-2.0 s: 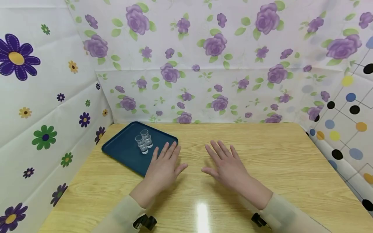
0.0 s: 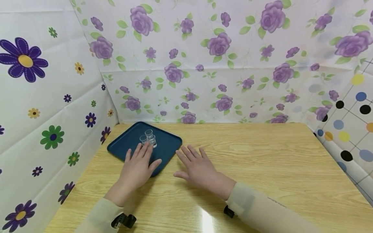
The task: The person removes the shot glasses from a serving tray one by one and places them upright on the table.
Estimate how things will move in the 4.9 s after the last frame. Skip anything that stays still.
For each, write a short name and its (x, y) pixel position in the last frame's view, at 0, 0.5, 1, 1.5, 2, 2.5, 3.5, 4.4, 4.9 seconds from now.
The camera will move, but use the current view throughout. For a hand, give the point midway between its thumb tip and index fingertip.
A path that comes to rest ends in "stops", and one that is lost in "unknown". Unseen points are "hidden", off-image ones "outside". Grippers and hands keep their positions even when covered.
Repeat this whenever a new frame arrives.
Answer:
dark blue serving tray: (144, 148) (144, 148) (144, 148) (145, 148) (145, 148) (146, 149) (156, 151) (167, 153) (170, 153)
right hand: (174, 161) (169, 164) (166, 164) (163, 165) (163, 165) (165, 165) (179, 163) (191, 161) (195, 161)

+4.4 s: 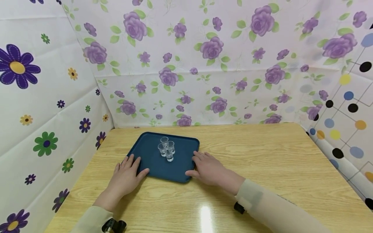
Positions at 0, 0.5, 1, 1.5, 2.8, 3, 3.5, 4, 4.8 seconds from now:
dark blue serving tray: (163, 156) (166, 156) (173, 156) (180, 155) (195, 154) (198, 153) (201, 153) stops
right hand: (187, 164) (191, 163) (197, 161) (206, 157) (221, 159) (224, 158) (228, 159) (219, 150) (209, 147)

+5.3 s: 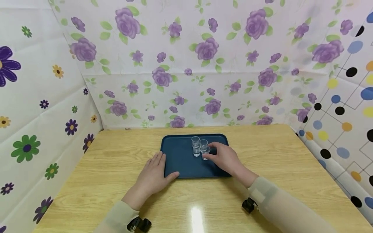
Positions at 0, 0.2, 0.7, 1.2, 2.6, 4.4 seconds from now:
clear shot glass: (206, 153) (204, 155) (205, 155) (211, 151) (237, 136) (238, 138)
right hand: (203, 150) (202, 151) (203, 152) (209, 149) (235, 133) (233, 128)

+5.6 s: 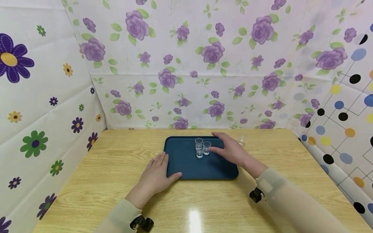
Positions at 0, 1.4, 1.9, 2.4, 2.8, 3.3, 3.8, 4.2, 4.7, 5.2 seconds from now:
clear shot glass: (207, 148) (207, 148) (207, 148) (210, 148) (216, 148) (227, 148) (237, 147) (243, 145) (252, 142) (255, 140)
right hand: (208, 140) (203, 144) (203, 145) (205, 145) (211, 146) (222, 146) (232, 145) (239, 142) (247, 138) (250, 136)

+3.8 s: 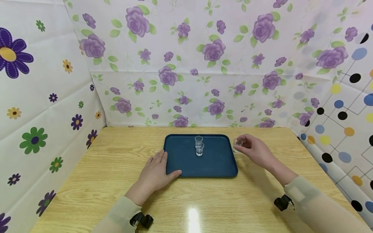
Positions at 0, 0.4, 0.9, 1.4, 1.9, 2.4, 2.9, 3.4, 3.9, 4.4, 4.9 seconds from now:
clear shot glass: (237, 146) (243, 144) (252, 140) stops
right hand: (232, 143) (239, 141) (247, 137) (249, 134) (248, 135) (248, 134) (249, 131) (240, 127) (225, 129) (213, 133) (204, 138)

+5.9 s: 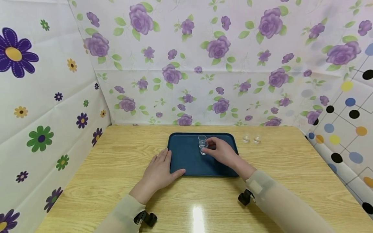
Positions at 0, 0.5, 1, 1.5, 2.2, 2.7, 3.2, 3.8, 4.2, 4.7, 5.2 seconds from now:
clear shot glass: (203, 148) (203, 149) (205, 150) (211, 150) (224, 149) (234, 148) (246, 147) (251, 148) stops
right hand: (201, 145) (200, 146) (201, 147) (207, 148) (220, 147) (230, 145) (241, 143) (247, 143) (247, 144) (247, 144) (249, 139)

